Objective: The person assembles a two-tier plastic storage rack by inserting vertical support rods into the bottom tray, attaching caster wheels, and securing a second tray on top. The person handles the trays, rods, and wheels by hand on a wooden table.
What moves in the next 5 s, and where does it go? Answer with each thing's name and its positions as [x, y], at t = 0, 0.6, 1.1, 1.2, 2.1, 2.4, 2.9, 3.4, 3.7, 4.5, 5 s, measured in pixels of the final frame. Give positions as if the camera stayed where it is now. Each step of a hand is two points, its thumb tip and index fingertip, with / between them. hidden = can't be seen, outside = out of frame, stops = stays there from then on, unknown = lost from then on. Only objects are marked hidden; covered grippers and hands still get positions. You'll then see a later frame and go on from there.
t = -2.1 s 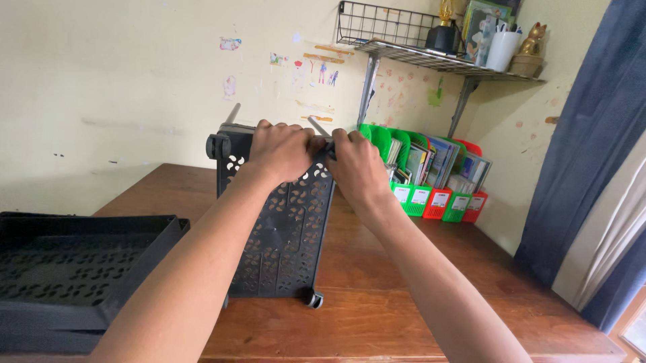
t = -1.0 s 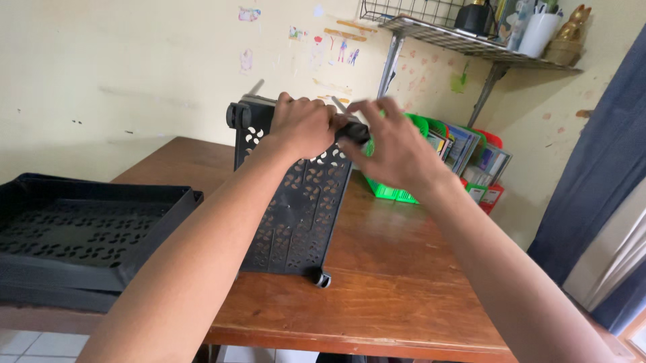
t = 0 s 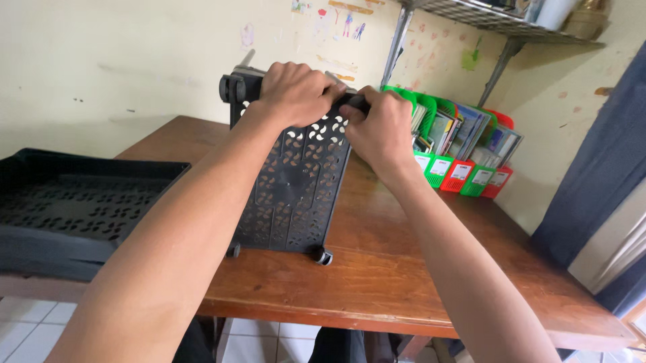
black base tray with four rods: [288, 182] [288, 182] [288, 181] [287, 176] [287, 175] [291, 178] [292, 176] [291, 179] [289, 173] [313, 153] [323, 189]
black caster wheel: [357, 103] [357, 98] [363, 96] [359, 96] [353, 97] [360, 104] [354, 107] [361, 100] [370, 90] [280, 166] [250, 216]
left hand: [344, 88]/[331, 99] [341, 91]/[328, 100] [335, 89]/[338, 96] [337, 90]/[336, 94] [346, 87]/[334, 94] [343, 88]/[329, 91] [337, 94]/[341, 91] [345, 86]/[329, 95] [339, 84]/[329, 94] [270, 140]/[280, 112] [234, 181]/[259, 165]
right hand: [349, 109]/[360, 100] [368, 76]/[363, 95] [355, 96]/[373, 61] [356, 118]/[350, 83] [349, 91]/[375, 91] [352, 89]/[377, 94] [375, 123]/[348, 110] [350, 106]/[369, 91] [355, 89]/[377, 98] [332, 174]/[330, 155] [316, 207]/[308, 196]

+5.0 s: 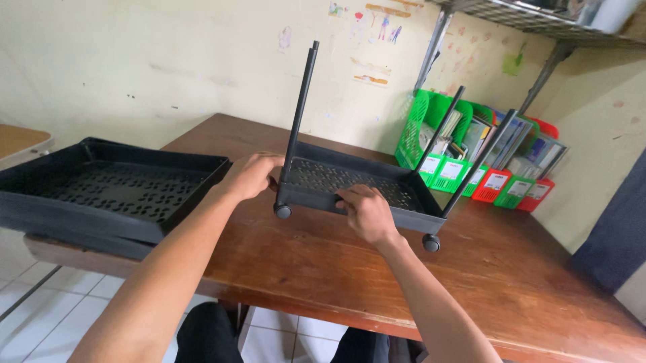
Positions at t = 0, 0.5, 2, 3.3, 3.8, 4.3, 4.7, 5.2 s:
black base tray with four rods: [353, 187] [339, 204] [337, 197] [335, 193] [325, 207] [345, 193] [343, 192] [339, 198]
black caster wheel: [283, 211] [271, 230] [265, 225] [261, 221] [251, 247] [266, 218] stops
left hand: [269, 177]/[292, 162] [266, 204]/[275, 187] [267, 198]/[265, 192] [337, 295]/[323, 271] unknown
right hand: [346, 204]/[339, 193] [323, 222]/[320, 212] [402, 219]/[412, 212] [400, 217]/[411, 207] [390, 220]/[400, 208] [403, 216]/[414, 206] [407, 211]/[417, 203] [421, 199]/[438, 190]

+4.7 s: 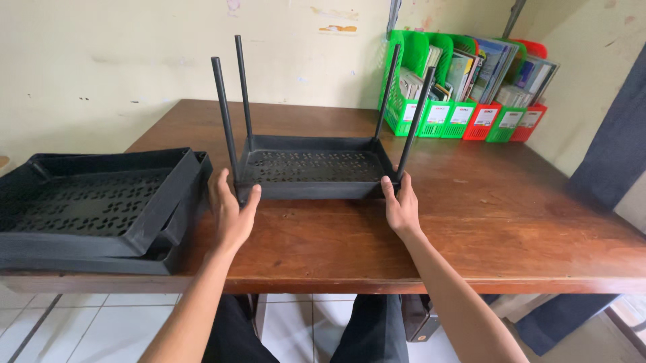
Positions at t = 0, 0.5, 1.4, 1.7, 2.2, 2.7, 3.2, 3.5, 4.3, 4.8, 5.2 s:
black perforated tray: [91, 202] [91, 202] [91, 202] [91, 202] [81, 210] [71, 186] [162, 130] [273, 107] [324, 165] [323, 173] [331, 137]
left hand: [256, 188]/[226, 169] [239, 190]/[218, 161] [33, 206]/[27, 185] outside outside outside outside [157, 203]/[125, 139] [249, 194]/[233, 172] [245, 188]/[241, 178] [254, 179]/[253, 172]
right hand: [386, 177]/[397, 166] [397, 163]/[415, 149] [58, 189]/[70, 170] outside/[37, 222] [84, 281]/[114, 246] [125, 240]/[133, 217] [292, 213]/[278, 202] [399, 170]/[374, 154] [390, 200]/[415, 168] [397, 187]/[410, 162] [424, 117]/[430, 103]

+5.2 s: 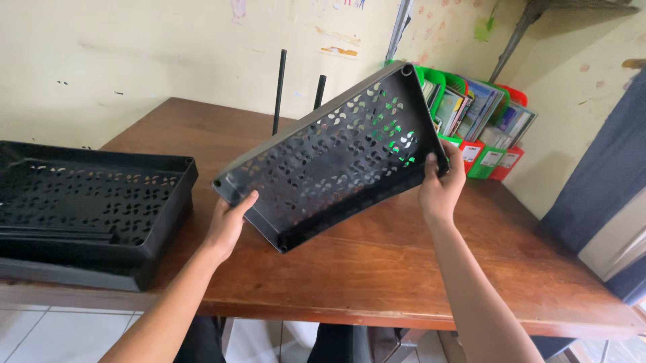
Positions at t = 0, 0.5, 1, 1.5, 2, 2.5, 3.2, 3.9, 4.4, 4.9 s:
black perforated tray: [333, 159] [351, 165] [341, 168] [331, 164] [354, 141] [348, 139] [344, 129] [352, 190] [336, 197] [338, 193]
left hand: [255, 195]/[253, 186] [288, 220]/[281, 210] [296, 224]/[293, 210] [296, 189]/[285, 167] [339, 71]/[342, 66] [333, 71]/[335, 71] [309, 66]/[305, 60] [315, 167]/[322, 142] [272, 165]/[300, 146] [271, 158]/[289, 139]
right hand: [430, 156]/[437, 144] [428, 100]/[427, 90] [406, 94]/[402, 85] [399, 94]/[394, 86] [413, 94]/[412, 86] [411, 92]/[413, 88] [389, 131]/[394, 112] [361, 162]/[332, 138] [401, 176]/[387, 146] [402, 187]/[409, 186]

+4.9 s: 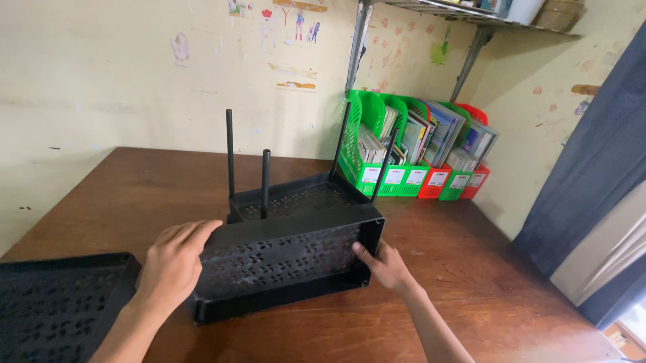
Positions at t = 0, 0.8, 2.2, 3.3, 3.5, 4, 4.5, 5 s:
black base tray with four rods: [298, 200] [298, 200] [298, 200] [298, 200] [313, 210] [278, 227] [274, 234] [255, 234]
black caster wheel: hidden hidden [265, 272] [265, 272] [265, 269] [208, 275] [194, 278] [179, 281]
black perforated tray: [285, 262] [278, 242] [246, 134] [303, 118] [307, 109] [304, 116] [285, 93] [289, 112]
left hand: [193, 243]/[214, 219] [233, 197]/[203, 154] [59, 162]/[72, 153] [266, 189]/[186, 158] [289, 189]/[242, 158] [196, 171]/[193, 161] [249, 196]/[244, 182] [370, 182]/[355, 158]
right hand: [356, 246]/[364, 240] [346, 174]/[314, 148] [347, 235]/[374, 202] [419, 145]/[409, 139] [423, 142]/[410, 142] [432, 134]/[415, 131] [399, 129]/[391, 105] [406, 141]/[409, 125]

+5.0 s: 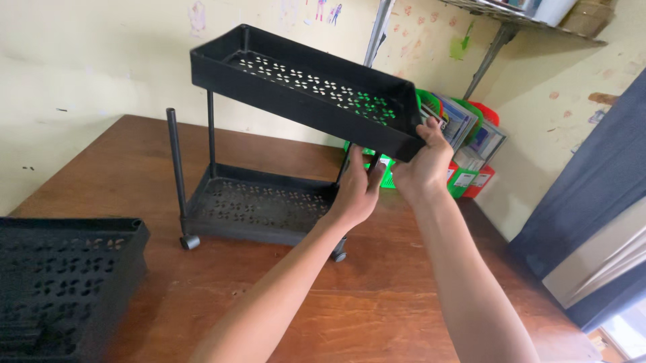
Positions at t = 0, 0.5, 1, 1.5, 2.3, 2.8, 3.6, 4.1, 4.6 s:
black base tray with four rods: [264, 207] [248, 201] [236, 198] [233, 200] [256, 213] [257, 215] [268, 210] [271, 207] [280, 201]
black caster wheel: [190, 242] [179, 216] [167, 205] [162, 205] [172, 203] [174, 200] [201, 181] [205, 174] [215, 175]
black perforated tray: [308, 91] [306, 84] [289, 83] [282, 93] [279, 104] [280, 104] [292, 106] [303, 106] [304, 110]
left hand: [381, 166]/[369, 142] [346, 167]/[343, 151] [322, 169]/[304, 134] [318, 170]/[305, 135] [326, 152]/[322, 132] [321, 156]/[320, 142] [325, 155]/[310, 150] [328, 150]/[314, 149] [328, 146]/[312, 147]
right hand: [423, 128]/[427, 113] [380, 120]/[385, 111] [347, 132]/[351, 127] [342, 135]/[344, 130] [321, 170]/[314, 162] [326, 165]/[313, 188] [315, 177]/[299, 197] [313, 178]/[294, 194] [306, 208]/[289, 216]

